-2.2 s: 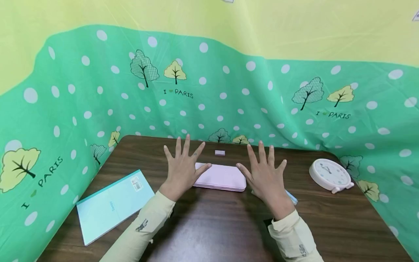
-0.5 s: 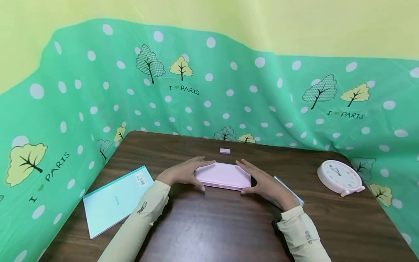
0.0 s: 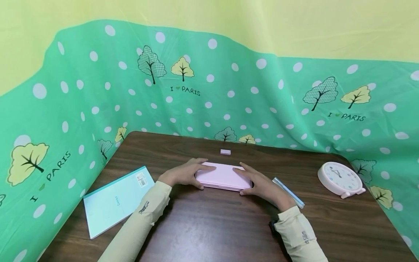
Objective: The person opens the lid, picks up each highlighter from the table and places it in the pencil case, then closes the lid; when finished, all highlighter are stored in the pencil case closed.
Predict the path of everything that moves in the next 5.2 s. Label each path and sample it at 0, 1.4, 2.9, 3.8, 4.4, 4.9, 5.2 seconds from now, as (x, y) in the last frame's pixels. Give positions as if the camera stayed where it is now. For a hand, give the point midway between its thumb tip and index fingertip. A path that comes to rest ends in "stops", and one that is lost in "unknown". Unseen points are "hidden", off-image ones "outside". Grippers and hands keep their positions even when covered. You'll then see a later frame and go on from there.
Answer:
left hand: (215, 179) (215, 178) (216, 177) (216, 176) (215, 176) (213, 168) (210, 166)

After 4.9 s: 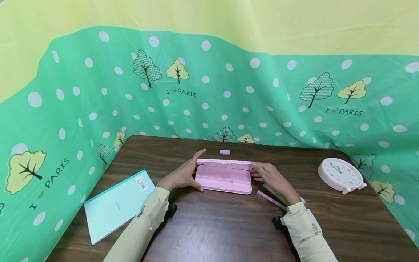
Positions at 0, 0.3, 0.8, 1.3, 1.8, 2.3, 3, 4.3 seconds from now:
right hand: (257, 166) (258, 163) (258, 158) (257, 151) (267, 161) (306, 185) (307, 195) (307, 194)

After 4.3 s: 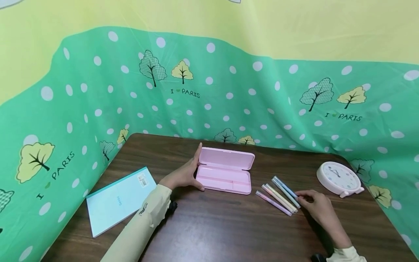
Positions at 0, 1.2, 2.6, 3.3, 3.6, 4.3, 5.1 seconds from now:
blue highlighter: (287, 188) (250, 180) (214, 174) stops
right hand: (305, 196) (267, 183) (230, 176) (229, 177) (230, 173) (264, 178) (297, 195)

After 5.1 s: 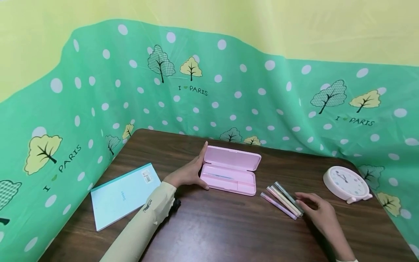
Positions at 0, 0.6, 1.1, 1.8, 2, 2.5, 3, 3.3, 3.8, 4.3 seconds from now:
green highlighter: (289, 197) (289, 197) (288, 196) (288, 196) (289, 196) (288, 192) (271, 186) (264, 183) (245, 175) (223, 171)
right hand: (304, 199) (306, 205) (307, 205) (308, 205) (308, 205) (308, 202) (290, 192) (281, 188) (262, 179) (241, 175)

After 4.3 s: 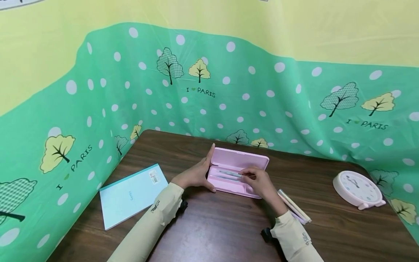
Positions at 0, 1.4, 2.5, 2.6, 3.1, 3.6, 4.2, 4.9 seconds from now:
yellow highlighter: (295, 205) (295, 205) (295, 205) (295, 205) (295, 205) (295, 205) (298, 206) (287, 195)
right hand: (248, 177) (241, 175) (294, 193) (301, 197) (321, 213) (317, 217) (319, 216) (309, 202)

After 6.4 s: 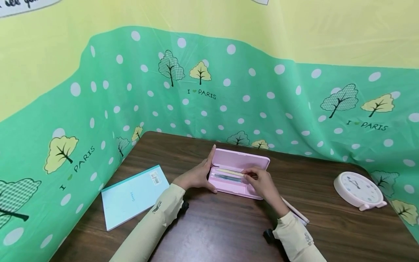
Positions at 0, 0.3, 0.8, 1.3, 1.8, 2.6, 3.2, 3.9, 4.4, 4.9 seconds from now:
right hand: (252, 176) (250, 177) (248, 177) (246, 176) (250, 176) (293, 196) (313, 213) (312, 216) (312, 215) (313, 212)

